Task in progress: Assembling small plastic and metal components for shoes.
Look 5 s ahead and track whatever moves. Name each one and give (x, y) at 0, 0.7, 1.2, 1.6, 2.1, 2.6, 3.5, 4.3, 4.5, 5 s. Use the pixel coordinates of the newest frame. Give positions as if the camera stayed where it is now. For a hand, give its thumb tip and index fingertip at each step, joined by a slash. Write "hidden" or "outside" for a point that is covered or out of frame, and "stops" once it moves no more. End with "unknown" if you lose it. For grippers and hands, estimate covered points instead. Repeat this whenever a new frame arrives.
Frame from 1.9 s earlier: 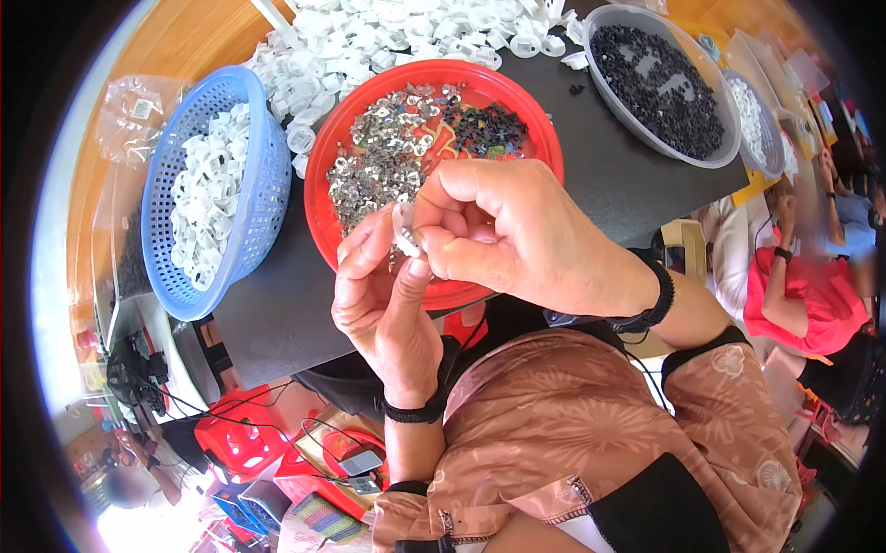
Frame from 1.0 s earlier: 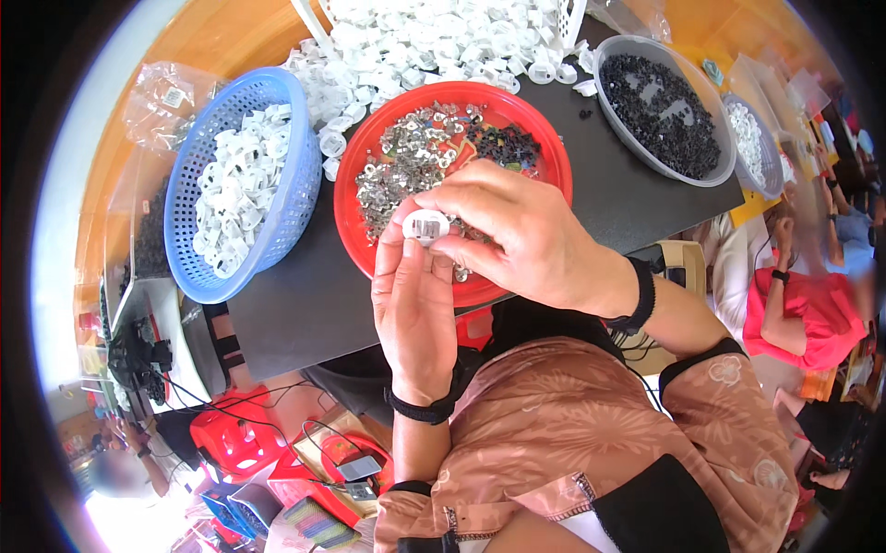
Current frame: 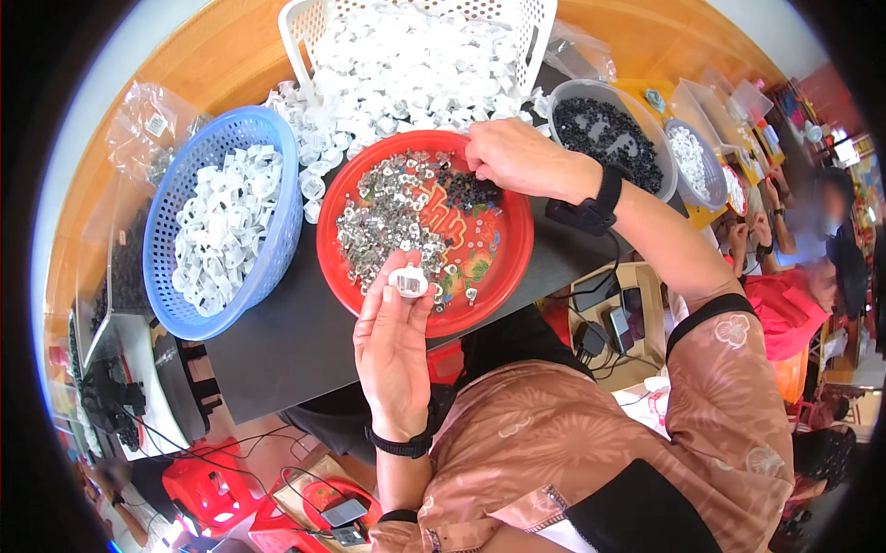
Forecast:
round white plastic housing: (408, 282) (402, 295) (412, 301) (412, 289) (412, 292) (411, 287) (432, 255) (432, 261) (426, 264) (422, 265)
small black plastic insert: hidden hidden (443, 240) (438, 253) (438, 259) (442, 267) (435, 251) (432, 264) (426, 267) (424, 266)
left hand: (388, 289)/(394, 255) (388, 289)/(398, 264) (400, 280)/(417, 266) (421, 264)/(430, 251) (422, 261)/(440, 259) (430, 265)/(437, 264) (423, 262)/(424, 223) (437, 286)/(417, 244) (436, 289)/(408, 250) (430, 283)/(408, 248)
right hand: (484, 171)/(483, 168) (471, 220)/(472, 215) (453, 246)/(460, 232) (460, 262)/(454, 246) (458, 262)/(456, 251) (462, 262)/(460, 252) (453, 267)/(462, 250) (451, 270)/(463, 258) (444, 275)/(458, 263) (445, 269)/(449, 258)

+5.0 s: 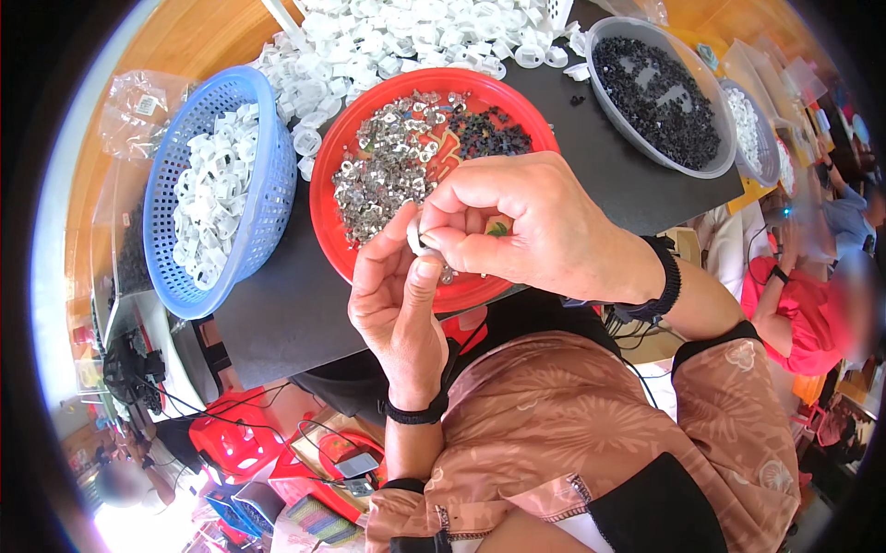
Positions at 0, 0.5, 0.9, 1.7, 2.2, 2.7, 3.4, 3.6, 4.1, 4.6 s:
round white plastic housing: hidden hidden hidden hidden (513, 52) (446, 213) (477, 286) (415, 276) (400, 259) (442, 260)
small metal clip: hidden hidden hidden hidden hidden hidden hidden hidden (454, 227) (440, 241)
left hand: (428, 257)/(405, 213) (425, 262)/(400, 221) (427, 252)/(410, 209) (312, 238)/(345, 200) (403, 252)/(421, 233) (417, 256)/(428, 209) (464, 303)/(434, 243) (390, 296)/(388, 260) (377, 271)/(382, 238) (424, 258)/(433, 232)
right hand: (446, 242)/(450, 229) (439, 250)/(442, 237) (444, 241)/(452, 231) (531, 71)/(531, 67) (512, 56)/(526, 56) (509, 221)/(470, 203) (497, 304)/(476, 268) (525, 223)/(513, 199) (472, 228)/(472, 221) (458, 236)/(450, 230)

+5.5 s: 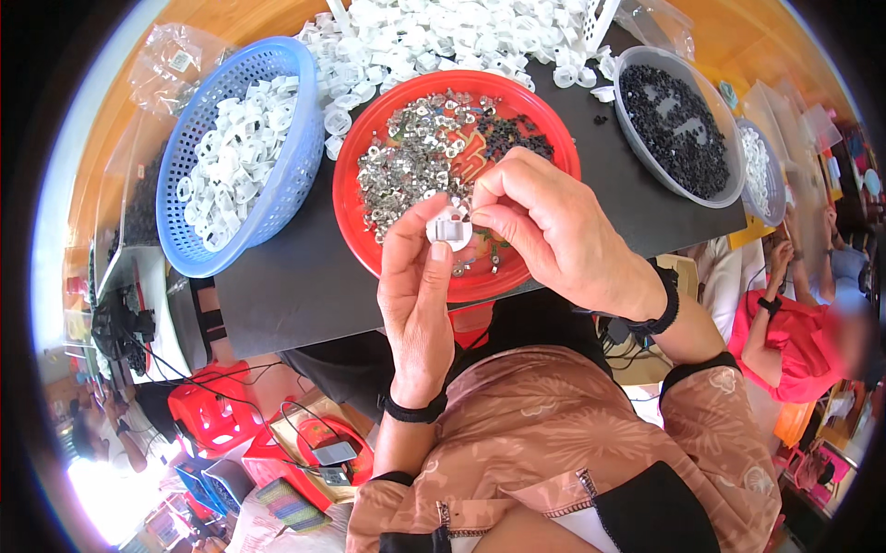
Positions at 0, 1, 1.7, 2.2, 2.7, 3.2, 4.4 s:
round white plastic housing: (448, 229) (455, 232) (457, 225) (454, 222) (458, 235) (437, 246) (445, 245)
small metal clip: (465, 217) (459, 235) hidden hidden hidden (440, 250) hidden
small black plastic insert: hidden hidden hidden hidden hidden (507, 154) (454, 207)
left hand: (447, 242)/(437, 203) (457, 248)/(439, 217) (440, 228)/(437, 202) (445, 227)/(446, 203) (444, 253)/(438, 220) (423, 250)/(420, 220) (446, 222)/(457, 202)
right hand: (483, 218)/(492, 207) (491, 254)/(476, 231) (477, 233)/(458, 209) (476, 208)/(457, 199) (480, 248)/(463, 226) (528, 153)/(524, 150) (487, 227)/(487, 212)

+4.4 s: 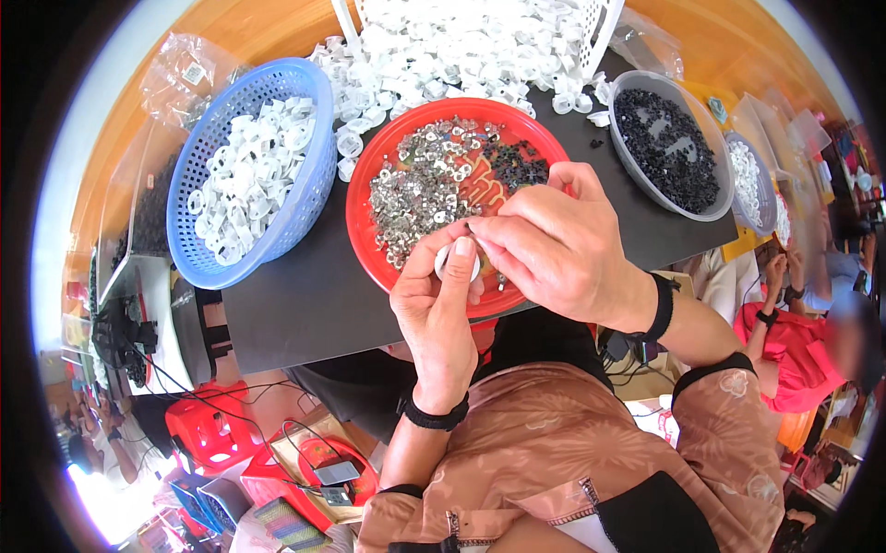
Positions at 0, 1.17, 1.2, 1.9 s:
round white plastic housing: (457, 263) (468, 252) (470, 250) (467, 257)
small black plastic insert: (467, 227) (479, 247) (478, 247) (472, 261)
left hand: (458, 241)/(467, 223) (450, 251)/(471, 211) (454, 252)/(474, 208) (477, 285)/(451, 240)
right hand: (497, 245)/(498, 231) (500, 255)/(507, 241) (497, 260)/(508, 245) (496, 275)/(506, 260)

